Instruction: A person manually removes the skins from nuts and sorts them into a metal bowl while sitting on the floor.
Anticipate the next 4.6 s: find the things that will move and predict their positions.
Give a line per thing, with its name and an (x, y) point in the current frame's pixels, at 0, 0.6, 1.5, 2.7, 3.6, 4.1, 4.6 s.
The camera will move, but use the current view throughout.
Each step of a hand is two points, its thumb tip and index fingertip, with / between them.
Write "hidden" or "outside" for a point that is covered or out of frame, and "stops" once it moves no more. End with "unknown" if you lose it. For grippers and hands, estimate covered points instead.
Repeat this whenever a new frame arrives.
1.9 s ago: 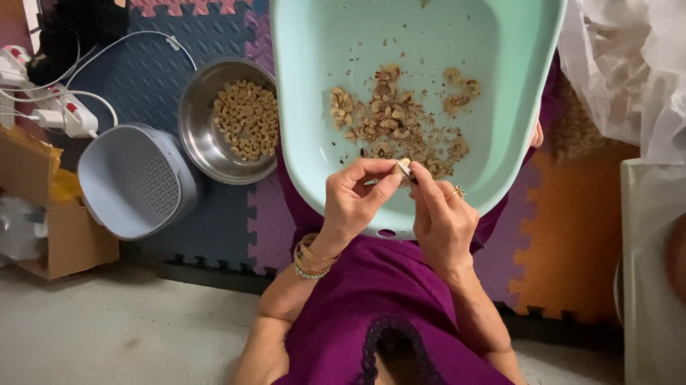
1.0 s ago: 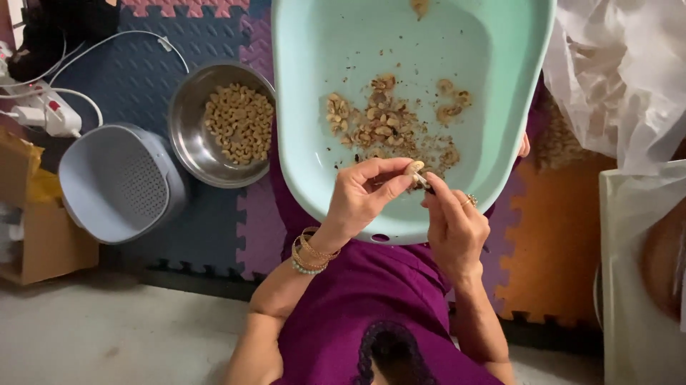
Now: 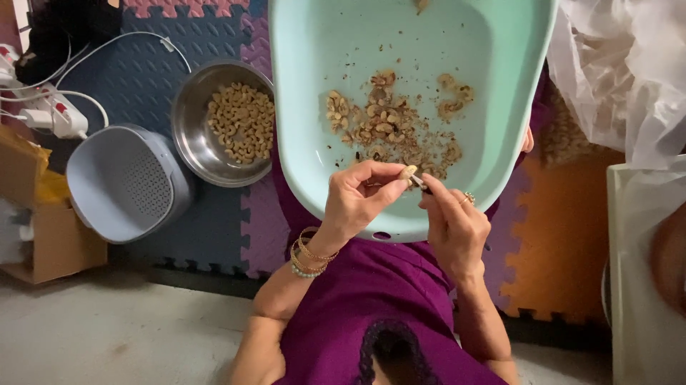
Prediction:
cashew nut: (408, 172) (409, 170) (408, 173) (410, 177) (416, 183) stops
small black-handled peeling knife: (424, 187) (420, 186) (428, 184) (426, 188) (439, 193) (437, 199) (435, 204)
right hand: (431, 192)/(424, 178) (428, 191)/(421, 175) (436, 189)/(428, 173) (433, 191)/(428, 177) (422, 188)/(422, 182) (424, 193)/(422, 185) (437, 208)/(429, 198)

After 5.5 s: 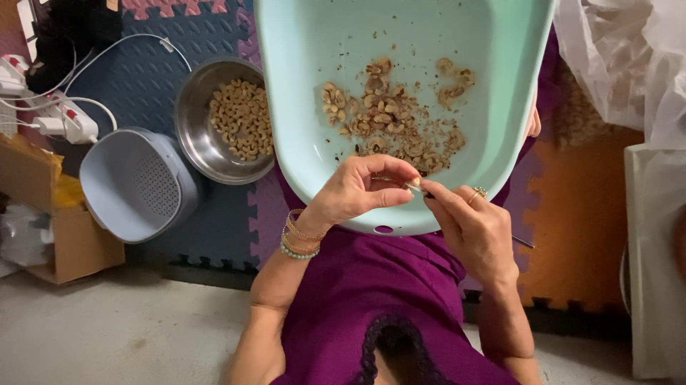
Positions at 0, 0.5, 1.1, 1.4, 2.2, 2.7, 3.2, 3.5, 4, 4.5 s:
left hand: (410, 201)/(416, 174) (408, 188)/(413, 155) (407, 187)/(408, 158) (408, 188)/(408, 159) (396, 185)/(405, 158) (401, 188)/(406, 159) (399, 187)/(408, 161) (400, 187)/(409, 160) (396, 183)/(406, 164) (404, 195)/(408, 170)
right hand: (435, 199)/(426, 187) (430, 201)/(425, 186) (429, 196)/(422, 183) (429, 193)/(422, 182) (428, 197)/(423, 185) (424, 195)/(419, 183) (428, 194)/(423, 183) (425, 197)/(420, 184) (428, 187)/(422, 177) (412, 186)/(418, 177)

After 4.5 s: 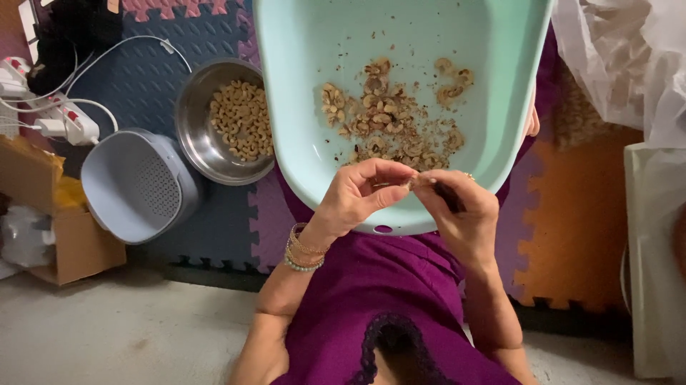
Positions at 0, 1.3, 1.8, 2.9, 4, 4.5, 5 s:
small black-handled peeling knife: (439, 188) (448, 189) (435, 200) (424, 195) stops
left hand: (406, 195)/(409, 170) (411, 198)/(425, 171) (410, 197)/(417, 168) (409, 198)/(414, 171) (407, 198)/(412, 170) (404, 197)/(415, 174) (404, 192)/(412, 167)
right hand: (414, 186)/(420, 176) (425, 182)/(426, 180) (437, 205)/(429, 195) (425, 200)/(421, 188) (430, 192)/(427, 184) (431, 193)/(417, 192) (428, 196)/(422, 183)

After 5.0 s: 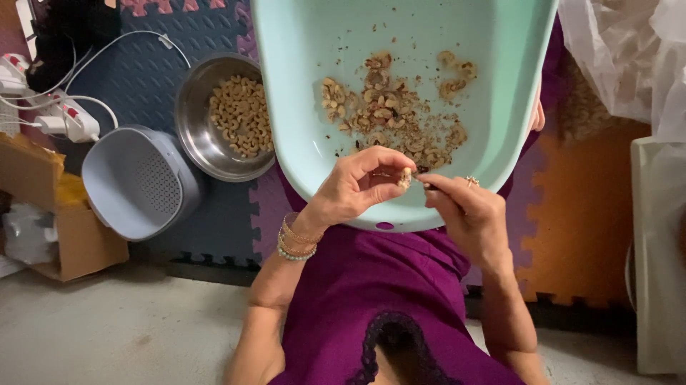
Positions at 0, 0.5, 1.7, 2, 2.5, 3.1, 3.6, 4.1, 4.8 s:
right hand: (428, 192)/(422, 179) (427, 195)/(420, 183) (428, 190)/(421, 179) (426, 189)/(418, 179) (426, 192)/(418, 181) (426, 187)/(418, 176) (431, 176)/(419, 168) (431, 187)/(422, 176) (433, 178)/(421, 169)

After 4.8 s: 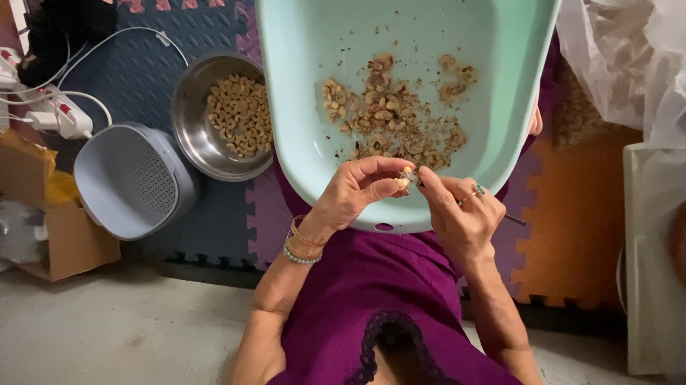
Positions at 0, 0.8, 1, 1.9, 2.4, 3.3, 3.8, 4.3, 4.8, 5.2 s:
cashew nut: (405, 178) (405, 166) (406, 164) (403, 166) (408, 160) (407, 157) (411, 166) (418, 172) (413, 170) (408, 158)
small black-handled peeling knife: (419, 182) (420, 185) (419, 182) (430, 177) (423, 179) (421, 178) (430, 171) (440, 175) (442, 168) (421, 181)
left hand: (396, 184)/(406, 163) (403, 179)/(404, 150) (404, 181)/(403, 154) (399, 178)/(403, 152) (402, 170)/(404, 150) (402, 169)/(399, 159) (406, 176)/(405, 167) (409, 180)/(409, 168) (406, 177)/(403, 165) (404, 167)/(396, 157)

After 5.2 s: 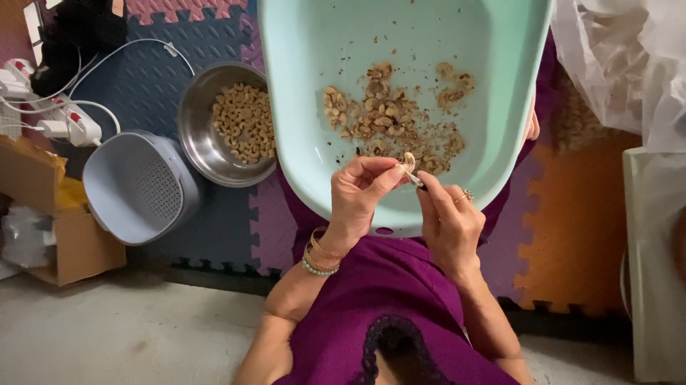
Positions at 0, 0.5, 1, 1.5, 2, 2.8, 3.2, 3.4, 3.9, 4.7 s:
left hand: (405, 172)/(397, 161) (406, 174)/(399, 165) (408, 182)/(405, 168) (409, 182)/(395, 166) (409, 182)/(390, 169) (405, 172)/(385, 165) (406, 172)/(385, 169) (405, 174)/(383, 169) (405, 175)/(393, 162) (409, 174)/(399, 165)

